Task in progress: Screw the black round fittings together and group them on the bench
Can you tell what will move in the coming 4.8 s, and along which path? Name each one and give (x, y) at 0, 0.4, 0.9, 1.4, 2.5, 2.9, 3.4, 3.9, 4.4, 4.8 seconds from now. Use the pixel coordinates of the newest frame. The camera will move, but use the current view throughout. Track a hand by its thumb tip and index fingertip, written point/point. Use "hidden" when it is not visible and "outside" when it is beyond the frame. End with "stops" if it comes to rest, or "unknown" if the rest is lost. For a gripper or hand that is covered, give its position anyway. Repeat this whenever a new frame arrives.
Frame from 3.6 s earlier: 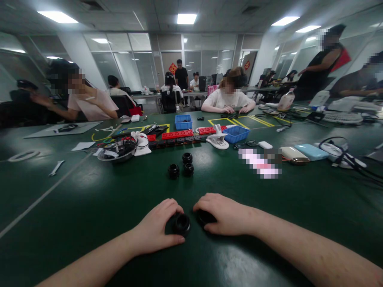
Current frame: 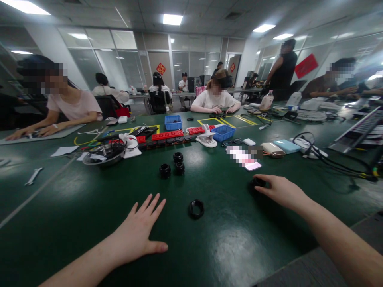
black threaded round fitting: (258, 183) (263, 177) stops
black ring nut: (196, 209) (196, 209) (196, 209) (196, 209) (199, 206) (199, 198) (200, 189) (208, 176) (219, 167) (228, 170)
right hand: (256, 186)/(253, 177) (260, 176)/(260, 169) (260, 175)/(262, 165) (212, 195)/(209, 168) (192, 215)/(187, 200) unknown

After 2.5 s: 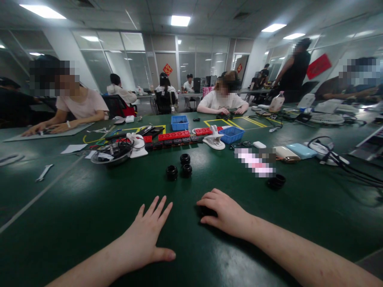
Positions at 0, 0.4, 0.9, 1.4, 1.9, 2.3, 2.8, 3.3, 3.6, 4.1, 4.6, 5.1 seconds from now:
black ring nut: (206, 211) (207, 203) (207, 193) (216, 180) (228, 171) (237, 174) (264, 209) (305, 221) (297, 198) (287, 167) (282, 175) (280, 177)

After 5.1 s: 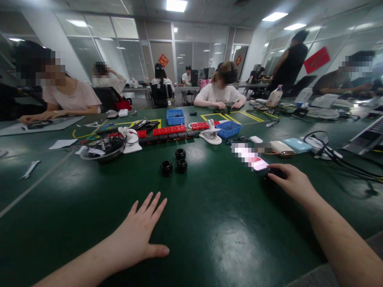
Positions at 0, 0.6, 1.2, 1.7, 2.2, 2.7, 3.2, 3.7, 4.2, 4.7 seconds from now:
black round fitting with nut: (180, 155) (180, 155) (180, 155) (180, 155) (181, 155) (188, 160) (196, 167) (205, 174) (178, 217) (166, 232)
right hand: (269, 174)/(268, 167) (266, 173)/(273, 159) (189, 153)/(190, 150) (176, 154)/(177, 151) (174, 156)/(176, 154) unknown

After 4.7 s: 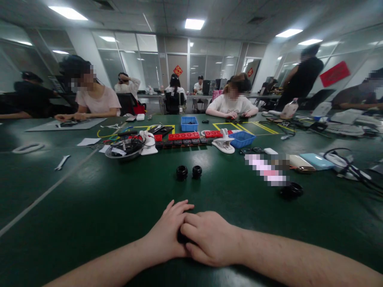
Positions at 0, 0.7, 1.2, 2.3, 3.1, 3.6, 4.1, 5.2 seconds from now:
black round fitting with nut: (183, 235) (184, 239) (189, 232) (184, 234) (184, 235) (187, 235) (190, 239) (191, 236)
left hand: (188, 250)/(197, 218) (191, 259)/(198, 226) (189, 257)/(198, 221) (198, 260)/(203, 222) (192, 248)/(200, 229) (192, 253)/(201, 226) (188, 255)/(201, 226) (187, 256)/(199, 226)
right hand: (188, 249)/(185, 238) (186, 256)/(181, 235) (190, 238)/(186, 233) (193, 256)/(181, 248) (192, 263)/(181, 259) (200, 257)/(186, 251) (191, 252)/(188, 231) (187, 251)/(188, 227)

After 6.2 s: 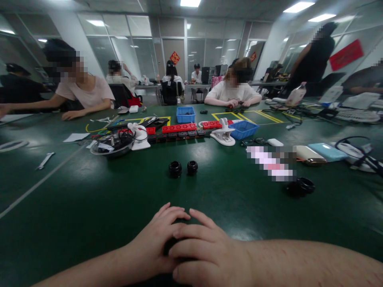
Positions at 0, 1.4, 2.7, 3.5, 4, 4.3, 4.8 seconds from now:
black round fitting with nut: (178, 246) (183, 252) (178, 250) (177, 248) (178, 249) (183, 252) (182, 251)
left hand: (183, 260)/(195, 228) (182, 268)/(196, 225) (185, 271)/(196, 226) (185, 267)/(197, 230) (182, 262)/(195, 231) (182, 274)/(195, 225) (181, 264)/(195, 231)
right hand: (183, 286)/(172, 275) (184, 278)/(170, 244) outside/(168, 259) (185, 284)/(172, 270) outside outside/(173, 237) (181, 269)/(176, 249)

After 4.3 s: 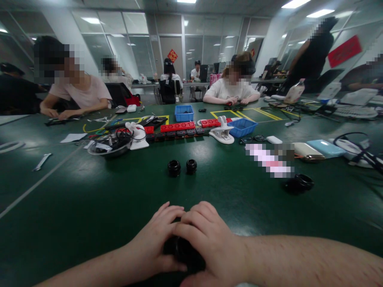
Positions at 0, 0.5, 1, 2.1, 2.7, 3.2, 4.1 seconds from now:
left hand: (182, 272)/(195, 223) (181, 262)/(195, 229) (181, 260)/(194, 226) (183, 268)/(195, 227) (182, 260)/(194, 228) (183, 266)/(195, 226) (179, 256)/(194, 232)
right hand: outside/(172, 236) (181, 268)/(176, 247) outside/(181, 275) (183, 268)/(176, 253) outside/(188, 284) (179, 274)/(175, 232) outside

